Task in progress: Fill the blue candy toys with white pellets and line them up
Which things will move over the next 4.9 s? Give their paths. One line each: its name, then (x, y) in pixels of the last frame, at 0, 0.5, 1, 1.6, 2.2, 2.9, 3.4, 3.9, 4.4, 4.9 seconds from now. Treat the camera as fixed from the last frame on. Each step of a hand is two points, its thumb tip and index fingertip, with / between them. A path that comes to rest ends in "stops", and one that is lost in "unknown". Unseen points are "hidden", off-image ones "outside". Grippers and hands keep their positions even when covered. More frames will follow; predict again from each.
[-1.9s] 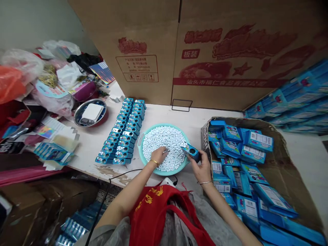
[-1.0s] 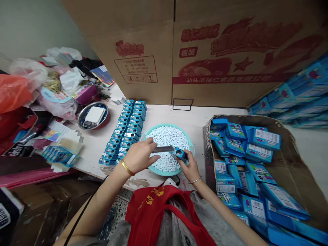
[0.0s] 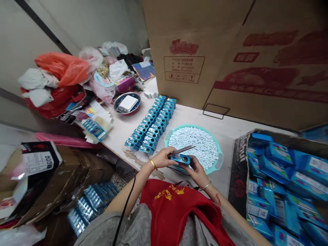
narrow metal scoop: (182, 150) (141, 150) (141, 141) (194, 146) (184, 155) (189, 151) (205, 144) (215, 144) (190, 142) (200, 142)
blue candy toy box: (180, 159) (141, 158) (150, 148) stops
blue candy toy box: (296, 213) (296, 213) (298, 197) (280, 185) (212, 197) (216, 168) (207, 155) (203, 155) (219, 159) (211, 156)
left hand: (180, 165)/(177, 157) (138, 159)/(139, 153) (143, 148)/(137, 136) (192, 150)/(191, 148) (183, 157)/(183, 156) (192, 152)/(192, 148) (200, 146)/(201, 143) (205, 142)/(204, 145) (188, 145)/(191, 143) (194, 142)/(195, 140)
right hand: (182, 165)/(184, 159) (172, 178)/(172, 171) (311, 191)/(314, 193) (290, 186)/(314, 180) (236, 183)/(232, 172) (228, 165)/(231, 158) (223, 158)/(220, 147) (219, 158)/(216, 146) (228, 156)/(230, 149) (224, 157)/(222, 147)

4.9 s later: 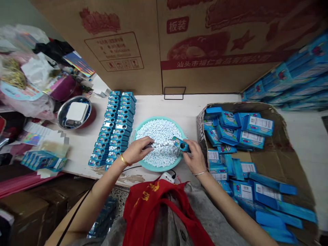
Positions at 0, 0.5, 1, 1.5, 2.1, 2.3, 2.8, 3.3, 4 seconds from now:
narrow metal scoop: (160, 145) (169, 147) (156, 143) (161, 145) (168, 149) (155, 138) (164, 144) (163, 148) (158, 144)
blue candy toy box: (181, 144) (174, 147) (187, 143) (183, 144) (172, 147) (175, 146) (187, 144) (176, 146) (167, 151)
left hand: (154, 149)/(155, 144) (163, 151)/(163, 152) (155, 147)/(157, 145) (154, 150)/(156, 146) (161, 153)/(161, 154) (145, 142)/(147, 141) (161, 148)/(163, 144) (156, 152)/(157, 148) (153, 155)/(153, 143)
right hand: (185, 151)/(182, 141) (181, 154)/(175, 143) (189, 150)/(188, 140) (187, 151)/(185, 141) (179, 154)/(173, 144) (181, 153)/(177, 143) (188, 149)/(190, 141) (181, 153)/(176, 143) (174, 157)/(168, 147)

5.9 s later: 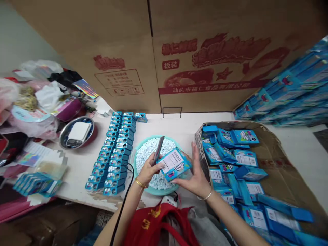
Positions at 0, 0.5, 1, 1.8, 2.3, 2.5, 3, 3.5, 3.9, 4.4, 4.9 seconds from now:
narrow metal scoop: (159, 149) (170, 177) (140, 155) (159, 164) (164, 167) (167, 168) (157, 165) (157, 163) (164, 168) (147, 163) (163, 164)
blue candy toy box: (174, 164) (183, 196) (178, 158) (182, 166) (173, 170) (173, 169) (175, 169) (182, 164) (174, 168) (177, 164) (185, 161)
left hand: (166, 165)/(163, 159) (172, 195)/(175, 187) (134, 164)/(136, 158) (153, 171)/(154, 163) (155, 172)/(159, 167) (158, 171)/(160, 173) (156, 169)/(157, 167) (151, 170)/(151, 164) (154, 172)/(157, 165) (141, 165)/(143, 165) (160, 169)/(160, 165)
right hand: (172, 180)/(193, 147) (189, 205)/(177, 188) (174, 160)/(179, 150) (177, 174)/(186, 156) (173, 175)/(175, 160) (171, 174)/(176, 160) (172, 178)/(177, 158) (183, 169)/(186, 161) (177, 172)/(175, 165) (181, 170)/(181, 163) (187, 167)/(190, 160)

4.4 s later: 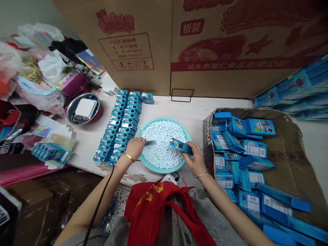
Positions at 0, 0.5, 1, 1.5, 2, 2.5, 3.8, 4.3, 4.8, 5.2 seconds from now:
narrow metal scoop: (150, 143) (165, 145) (166, 145) (155, 139) (167, 147) (164, 147) (158, 98) (147, 97) (146, 141) (158, 141)
blue candy toy box: (181, 146) (190, 143) (178, 146) (179, 145) (190, 142) (178, 146) (156, 102) (146, 100) stops
blue candy toy box: (260, 127) (260, 127) (260, 127) (260, 127) (260, 127) (260, 127) (261, 126) (218, 132) (174, 139) (168, 148)
left hand: (144, 144)/(145, 144) (162, 150)/(162, 146) (159, 149)/(159, 147) (146, 143)/(148, 142) (165, 152)/(167, 148) (157, 151)/(160, 147) (151, 105)/(151, 101) (145, 102)/(145, 96) (143, 146)/(145, 143) (160, 144)/(161, 141)
right hand: (184, 152)/(184, 144) (190, 149)/(195, 143) (182, 152)/(180, 144) (184, 152)/(183, 144) (189, 149)/(195, 142) (183, 152)/(181, 145) (253, 120)/(272, 130) unknown

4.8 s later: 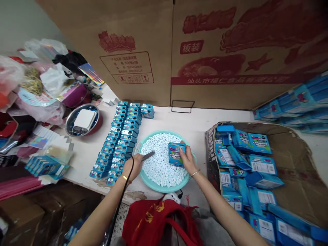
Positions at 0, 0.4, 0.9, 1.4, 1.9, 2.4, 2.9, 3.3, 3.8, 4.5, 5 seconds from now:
narrow metal scoop: (148, 156) (160, 155) (165, 163) (173, 164) (154, 160) (166, 161) (174, 166) (156, 157) (168, 160) stops
blue candy toy box: (177, 154) (170, 166) (184, 161) (179, 163) (184, 161) (193, 160) (180, 163) (194, 159) (196, 159) (184, 163) (196, 158)
left hand: (144, 161)/(146, 158) (162, 158)/(163, 155) (159, 168)/(161, 161) (163, 166)/(168, 163) (150, 164)/(152, 162) (161, 165)/(163, 160) (166, 168)/(166, 167) (152, 160)/(153, 158) (161, 164)/(163, 159) (158, 164)/(158, 164) (168, 165)/(171, 161)
right hand: (181, 149)/(180, 146) (175, 159)/(174, 156) (187, 167)/(186, 158) (182, 168)/(179, 159) (188, 167)/(188, 158) (194, 165)/(195, 157) (185, 169)/(182, 159) (196, 166)/(197, 156) (197, 166)/(198, 157) (187, 169)/(185, 159) (198, 166)/(201, 157)

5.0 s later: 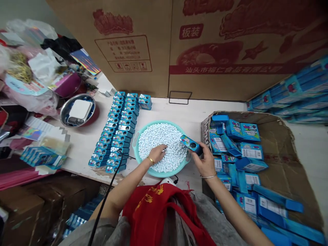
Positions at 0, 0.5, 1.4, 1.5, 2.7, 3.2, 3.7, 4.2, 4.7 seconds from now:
narrow metal scoop: (166, 148) (166, 149) (182, 132) (171, 115) (152, 152) (162, 149) (166, 149) (162, 143) (161, 147)
blue candy toy box: (191, 144) (181, 146) (179, 138) (170, 122) (143, 108) stops
blue candy toy box: (231, 146) (231, 146) (231, 146) (231, 139) (194, 149) (195, 151) (179, 148) (179, 149) (192, 146)
left hand: (164, 153)/(167, 149) (158, 154)/(160, 149) (171, 139)/(172, 133) (164, 125)/(163, 120) (147, 157)/(148, 156) (160, 150)/(161, 147) (160, 153)/(161, 150) (152, 148)/(154, 148) (164, 149)/(165, 146)
right hand: (192, 151)/(195, 143) (186, 153)/(184, 144) (216, 139)/(218, 133) (227, 132)/(235, 132) (201, 142)/(194, 139) (197, 153)/(201, 146) (183, 155)/(182, 147) (183, 155)/(183, 148) (193, 152)/(197, 145)

